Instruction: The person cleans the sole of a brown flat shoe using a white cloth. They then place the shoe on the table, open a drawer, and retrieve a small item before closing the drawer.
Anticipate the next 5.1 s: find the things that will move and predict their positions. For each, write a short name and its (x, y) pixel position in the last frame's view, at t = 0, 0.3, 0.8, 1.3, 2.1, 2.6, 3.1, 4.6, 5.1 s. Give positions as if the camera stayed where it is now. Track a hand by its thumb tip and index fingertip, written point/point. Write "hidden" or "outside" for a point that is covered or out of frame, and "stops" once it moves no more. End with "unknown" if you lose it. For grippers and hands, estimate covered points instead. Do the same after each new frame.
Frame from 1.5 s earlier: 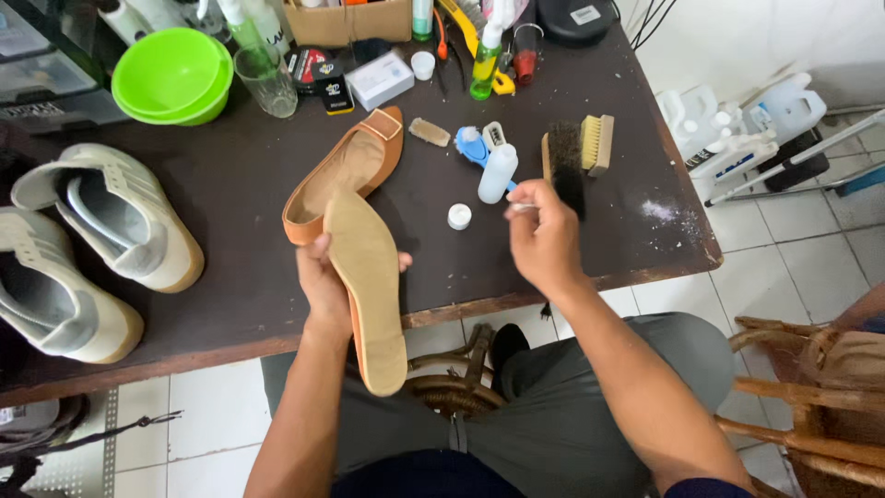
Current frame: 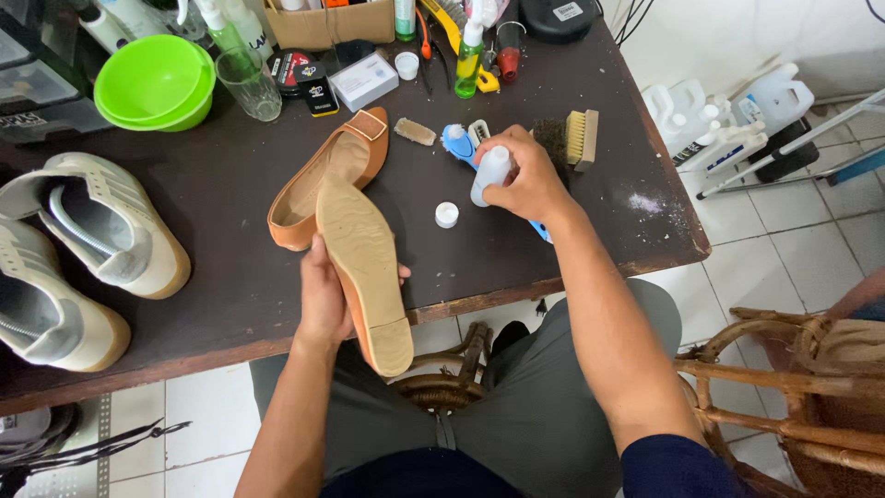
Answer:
brown flat shoe: (364, 274) (361, 265) (359, 264) (356, 266) (356, 267) (354, 266) (348, 272) stops
small white cloth: hidden (533, 142) (369, 277) (355, 317) (358, 310) (362, 317) (386, 282) (369, 321) (376, 313)
left hand: (312, 237)/(384, 239) (318, 238)/(386, 237) (335, 253)/(356, 225) (323, 242)/(322, 202) (320, 246)/(323, 210) (319, 246)/(321, 209) (300, 249)/(376, 247) (318, 258)/(292, 216) (316, 260)/(293, 223)
right hand: (496, 199)/(476, 167) (529, 162)/(517, 117) (373, 273)/(366, 277) (360, 317)/(353, 321) (360, 316)/(361, 313) (365, 319)/(368, 328) (392, 278)/(386, 279) (376, 326)/(373, 314) (369, 329)/(387, 296)

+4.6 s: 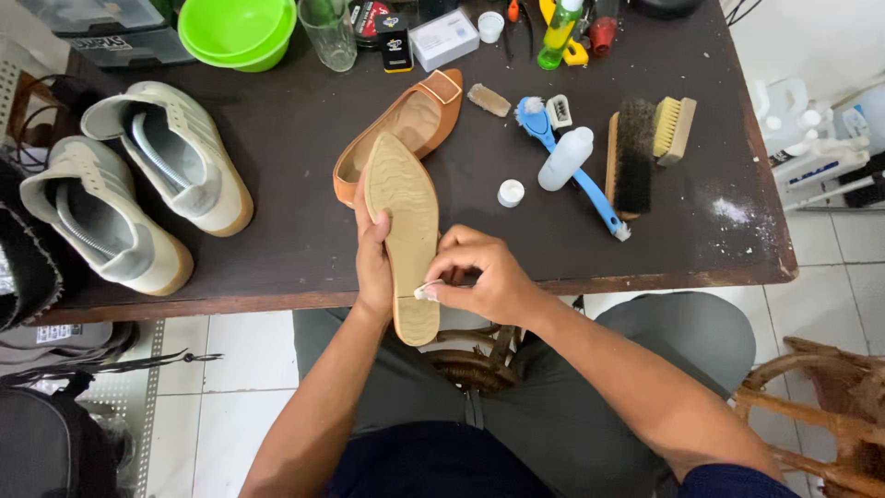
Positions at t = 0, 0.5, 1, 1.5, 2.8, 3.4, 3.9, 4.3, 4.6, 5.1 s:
small white cloth: (423, 290) (429, 283) (420, 288) (417, 253) (412, 254) (428, 251) (466, 253) (477, 249) (461, 250) (415, 289)
left hand: (379, 218)/(358, 173) (377, 220)/(358, 180) (377, 223)/(363, 182) (380, 223)/(367, 186) (370, 219)/(395, 195) (378, 221)/(387, 183) (375, 235)/(390, 203) (372, 232)/(401, 205) (379, 234)/(387, 198) (380, 219)/(366, 174)
right hand: (429, 296)/(428, 284) (421, 298)/(441, 268) (414, 302)/(436, 256) (414, 262)/(434, 251) (409, 260)/(425, 249) (410, 281)/(430, 244) (466, 245)/(434, 245) (497, 244)/(442, 242) (453, 270)/(442, 220) (416, 300)/(421, 288)

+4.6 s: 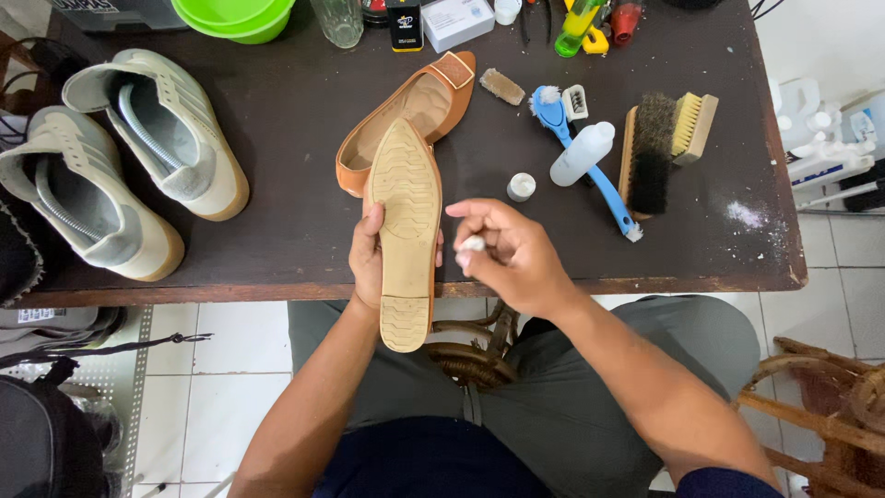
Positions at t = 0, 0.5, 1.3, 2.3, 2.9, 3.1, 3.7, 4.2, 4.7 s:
small white cloth: (470, 248) (420, 287) (416, 249) (428, 244) (439, 242) (441, 233) (417, 290) (427, 258) (416, 245)
left hand: (382, 225)/(391, 187) (384, 210)/(371, 161) (385, 210)/(377, 169) (384, 213)/(377, 173) (396, 213)/(391, 167) (396, 217)/(389, 167) (383, 214)/(379, 168) (386, 205)/(386, 172) (375, 205)/(382, 178)
right hand: (461, 268)/(451, 214) (421, 299)/(427, 286) (424, 248)/(451, 194) (429, 247)/(451, 179) (444, 237)/(443, 258) (444, 231)/(446, 264) (412, 296)/(422, 218) (429, 253)/(429, 217) (420, 247)/(420, 221)

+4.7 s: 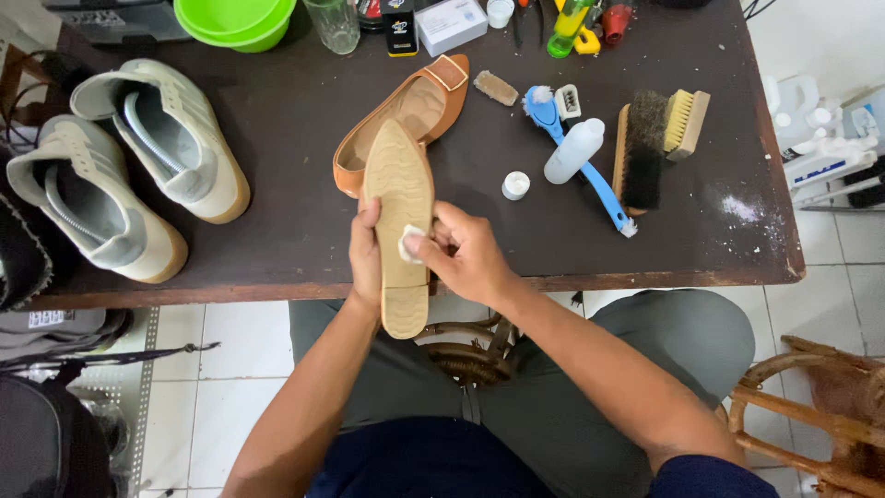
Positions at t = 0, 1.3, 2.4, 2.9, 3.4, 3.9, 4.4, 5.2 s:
brown flat shoe: (400, 227) (407, 273) (438, 284) (438, 286) (441, 280) (432, 281) stops
small white cloth: (411, 243) (474, 219) (424, 235) (415, 246) (432, 242) (453, 239) (423, 241) (413, 250)
left hand: (372, 206)/(378, 181) (356, 199)/(451, 221) (410, 219)/(428, 186) (395, 220)/(418, 188) (404, 220)/(429, 190) (392, 217)/(420, 194) (397, 218)/(419, 192) (399, 219)/(421, 194)
right hand: (415, 245)/(414, 220) (478, 220)/(475, 224) (432, 241)/(430, 250) (424, 252)/(414, 248) (419, 249)/(445, 203) (444, 246)/(446, 210) (423, 241)/(415, 249) (417, 250)/(414, 256)

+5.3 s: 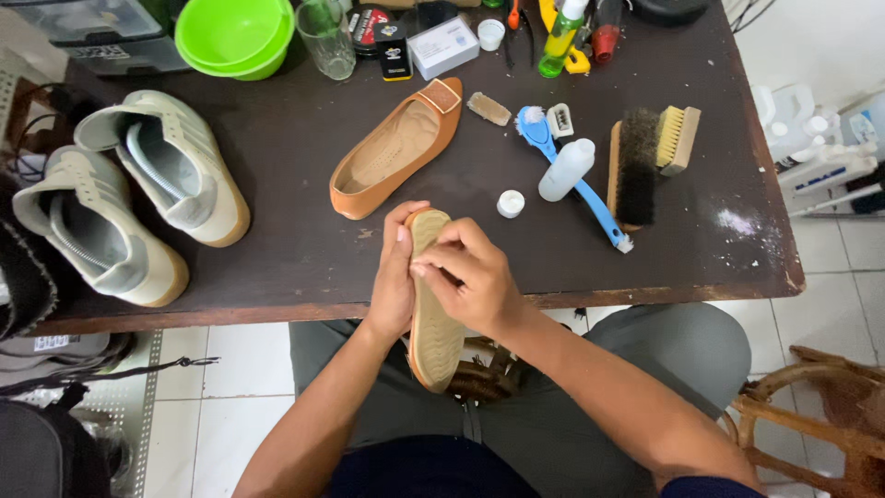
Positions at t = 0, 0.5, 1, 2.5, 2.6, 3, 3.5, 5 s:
brown flat shoe: (433, 306) (432, 311) (429, 311) (424, 297) (425, 297) (426, 300) (416, 297) (442, 309)
small white cloth: hidden hidden hidden (456, 241) (439, 256) (441, 248) (432, 278) (485, 261)
left hand: (400, 239)/(422, 216) (407, 238)/(431, 220) (405, 236)/(427, 221) (384, 239)/(411, 214) (389, 242)/(417, 216) (395, 243)/(422, 219) (371, 243)/(400, 218) (430, 286)/(444, 255)
right hand: (420, 264)/(421, 267) (415, 268)/(410, 268) (410, 267)/(413, 269) (456, 243)/(448, 238) (448, 253)/(440, 254) (451, 247)/(443, 250) (438, 273)/(435, 279) (446, 257)/(446, 266)

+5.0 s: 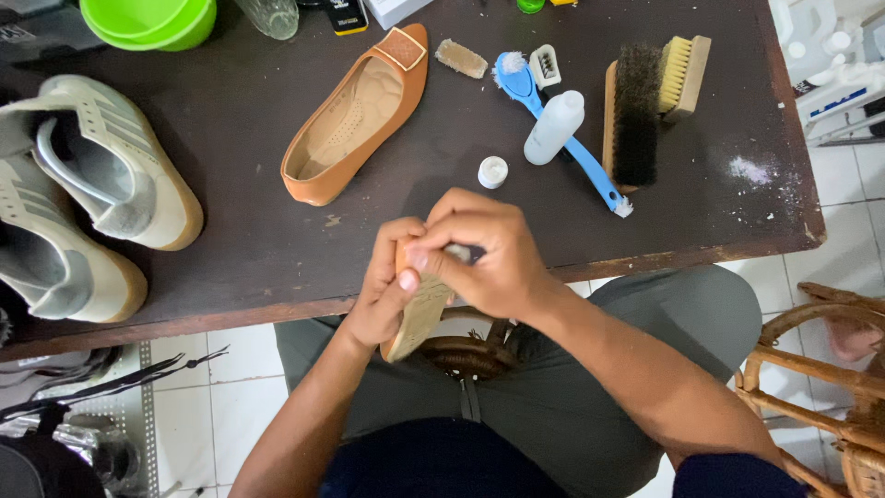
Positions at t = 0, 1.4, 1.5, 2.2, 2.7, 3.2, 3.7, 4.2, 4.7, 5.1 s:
brown flat shoe: (419, 302) (414, 296) (413, 297) (412, 298) (409, 293) (414, 290) (410, 292) (412, 293) (405, 288) (402, 283)
small white cloth: (456, 253) hidden hidden (449, 269) (450, 221) (454, 213) (453, 212) (399, 248) (388, 338) (374, 335)
left hand: (403, 278)/(417, 239) (398, 271)/(417, 233) (397, 270)/(415, 233) (377, 267)/(401, 231) (374, 261)/(399, 222) (386, 278)/(390, 197) (388, 255)/(424, 212) (389, 224)/(414, 208) (400, 219)/(427, 225) (408, 225)/(437, 231)
right hand: (411, 252)/(411, 263) (415, 242)/(417, 239) (410, 241)/(412, 238) (433, 248)/(429, 257) (443, 203)/(445, 204) (459, 203)/(445, 194) (456, 228)/(444, 200) (407, 264)/(398, 260) (392, 353)/(390, 354) (383, 348)/(375, 349)

